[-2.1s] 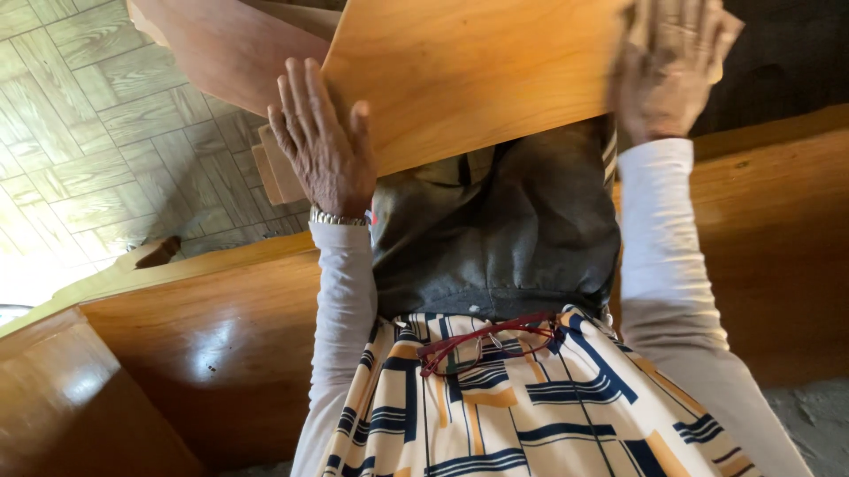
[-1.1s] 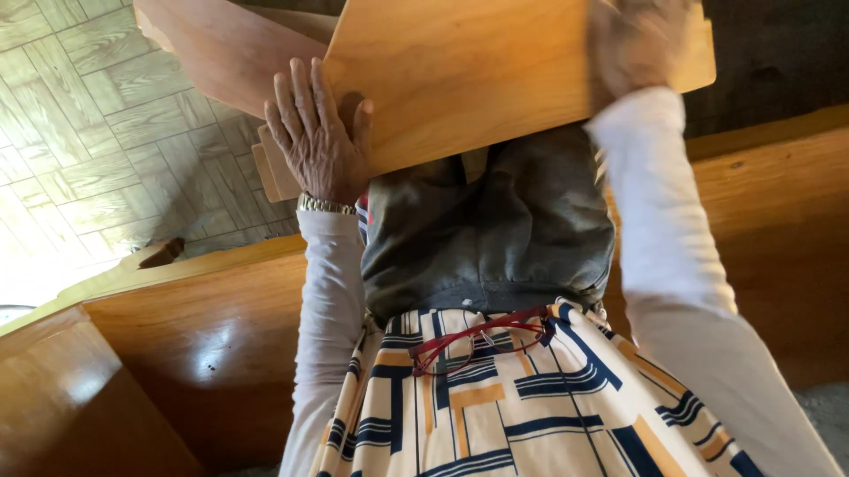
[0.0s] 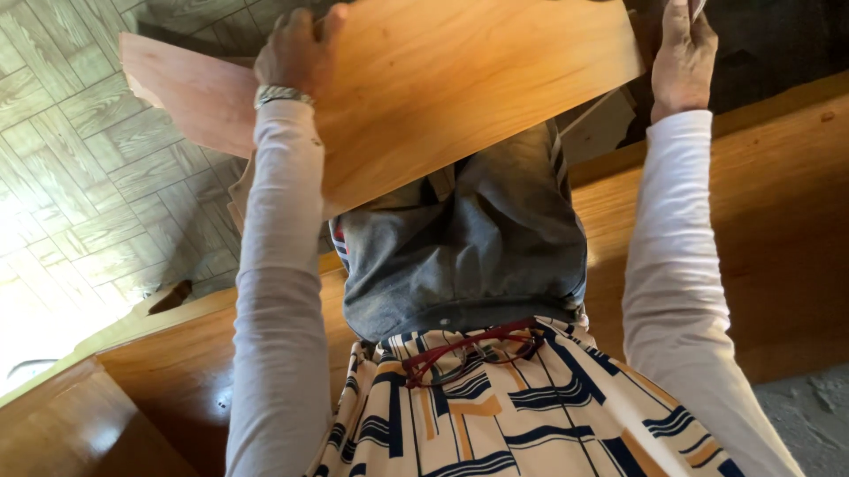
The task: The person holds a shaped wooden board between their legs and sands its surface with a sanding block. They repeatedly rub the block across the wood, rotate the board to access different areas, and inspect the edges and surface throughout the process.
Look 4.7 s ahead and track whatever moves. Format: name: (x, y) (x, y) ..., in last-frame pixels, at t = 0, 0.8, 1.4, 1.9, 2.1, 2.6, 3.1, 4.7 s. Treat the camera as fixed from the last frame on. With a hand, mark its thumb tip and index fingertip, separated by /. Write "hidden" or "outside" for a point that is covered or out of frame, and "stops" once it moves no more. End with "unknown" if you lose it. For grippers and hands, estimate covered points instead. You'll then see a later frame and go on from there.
shaped honey-colored wooden board: (444, 86) (461, 58) (437, 74) (409, 93) (407, 91) (408, 98) (404, 97) (440, 159)
reddish-brown sanding block: (692, 11) outside (748, 6) (531, 64) (522, 57) (383, 121) (434, 98) hidden
right hand: outside/(657, 8) outside outside (545, 71)/(490, 26) (509, 78)/(477, 25) (403, 123)/(326, 110) (426, 103)/(377, 68) unknown

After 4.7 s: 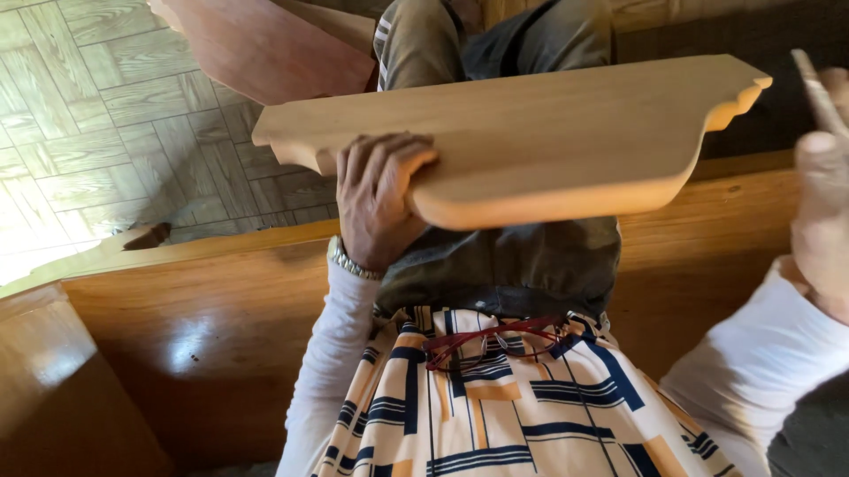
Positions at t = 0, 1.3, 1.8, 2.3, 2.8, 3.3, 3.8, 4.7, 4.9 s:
shaped honey-colored wooden board: (524, 139) (492, 148) (483, 128) (472, 121) (473, 122) (469, 120) (470, 121) (473, 121) (478, 124)
reddish-brown sanding block: hidden (727, 70) (600, 67) (486, 63) (572, 41) (625, 62) (674, 42) (657, 44) (553, 50)
left hand: (437, 173)/(430, 150) (279, 115)/(276, 106) (255, 121)/(261, 113) (246, 113)/(269, 99) (239, 111)/(267, 101) (237, 109)/(263, 94) (233, 111)/(257, 97) (238, 111)/(263, 84) (233, 115)/(265, 84)

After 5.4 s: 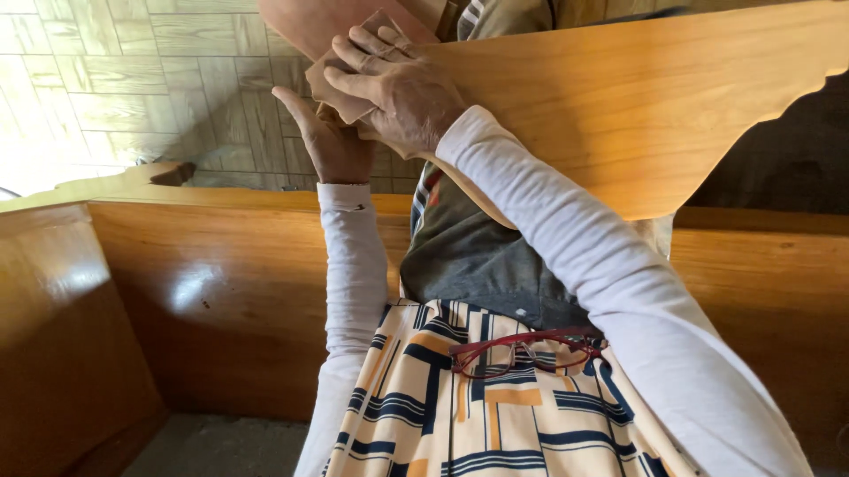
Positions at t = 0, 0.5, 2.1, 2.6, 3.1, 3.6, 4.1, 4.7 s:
shaped honey-colored wooden board: (584, 119) (586, 117) (561, 125) (558, 132) (576, 118) (578, 115) (568, 112) (569, 111)
reddish-brown sanding block: (358, 69) (470, 135) (650, 61) (596, 54) (368, 101) (575, 202) (346, 110) (589, 204)
right hand: (348, 114)/(329, 72) (465, 158)/(443, 139) (638, 65)/(629, 40) (615, 67)/(602, 37) (358, 129)/(341, 106) (565, 223)/(537, 207) (364, 122)/(328, 116) (596, 221)/(556, 209)

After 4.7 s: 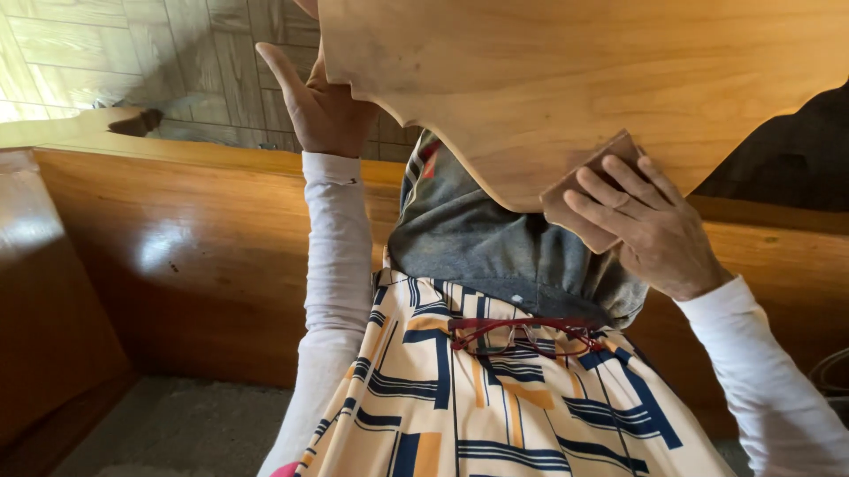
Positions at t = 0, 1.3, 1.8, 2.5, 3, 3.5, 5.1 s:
shaped honey-colored wooden board: (590, 86) (551, 98) (554, 95) (550, 96) (545, 95) (551, 92) (561, 90)
reddish-brown sanding block: (600, 189) (621, 178) (478, 159) (717, 79) (567, 177) (785, 74) hidden
left hand: (259, 52)/(347, 8) (316, 9)/outside (336, 15)/outside outside outside outside outside
right hand: (604, 207)/(566, 192) (581, 201)/(584, 177) (466, 184)/(445, 161) (668, 111)/(695, 50) (548, 196)/(524, 180) (772, 37)/(782, 58) unknown

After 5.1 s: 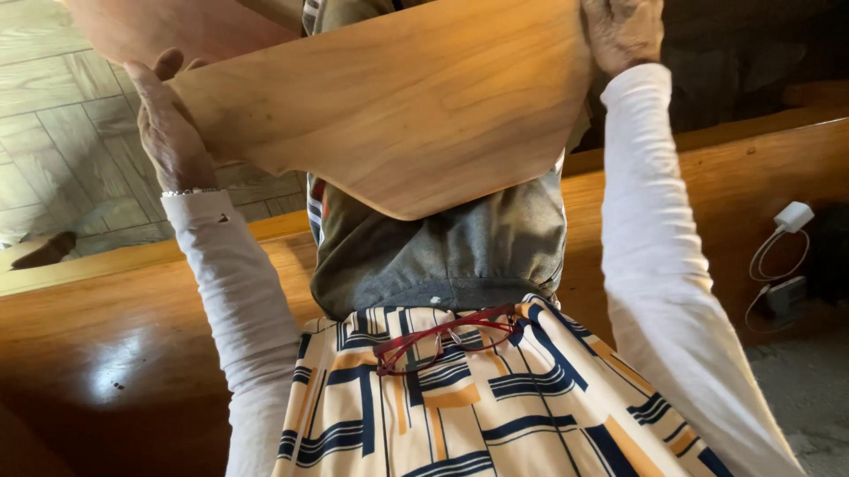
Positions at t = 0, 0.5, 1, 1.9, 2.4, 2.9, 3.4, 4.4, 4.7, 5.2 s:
shaped honey-colored wooden board: (411, 103) (445, 99) (423, 102) (421, 92) (421, 92) (423, 93) (421, 95) (420, 99) (419, 94) (428, 90)
reddish-brown sanding block: hidden (296, 77) (446, 29) (281, 139) (469, 81) (626, 31) (496, 82) (477, 122) (591, 52) (345, 188)
left hand: (129, 69)/(182, 52) (104, 79)/(182, 50) (154, 65)/(190, 50) (135, 73)/(177, 58) (177, 66)/(188, 50) (174, 64)/(197, 55) (141, 61)/(186, 48) (169, 77)/(182, 62) (162, 64)/(192, 57) (167, 62)/(190, 52)

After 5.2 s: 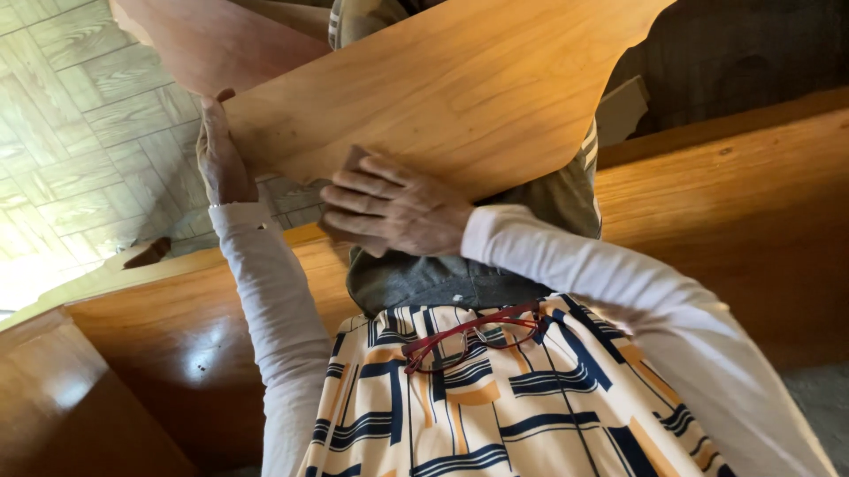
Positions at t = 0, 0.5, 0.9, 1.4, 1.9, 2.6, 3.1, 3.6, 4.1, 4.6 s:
reddish-brown sanding block: (361, 199) (561, 159) (390, 175) (532, 95) (577, 6) (233, 123) outside (393, 69) (436, 72) hidden
left hand: (206, 99)/(228, 86) (202, 96)/(229, 88) (185, 93)/(226, 78) (182, 101)/(228, 86) (166, 114)/(218, 86) (146, 151)/(221, 70) (244, 118)/(203, 88) (163, 150)/(168, 97) (232, 126)/(190, 93) (210, 113)/(190, 86)
right hand: (361, 236)/(322, 219) (547, 204)/(520, 177) (383, 226)/(355, 205) (523, 134)/(501, 110) (547, 23)/outside (255, 173)/(194, 135) outside (382, 112)/(350, 85) (416, 136)/(397, 104) unknown

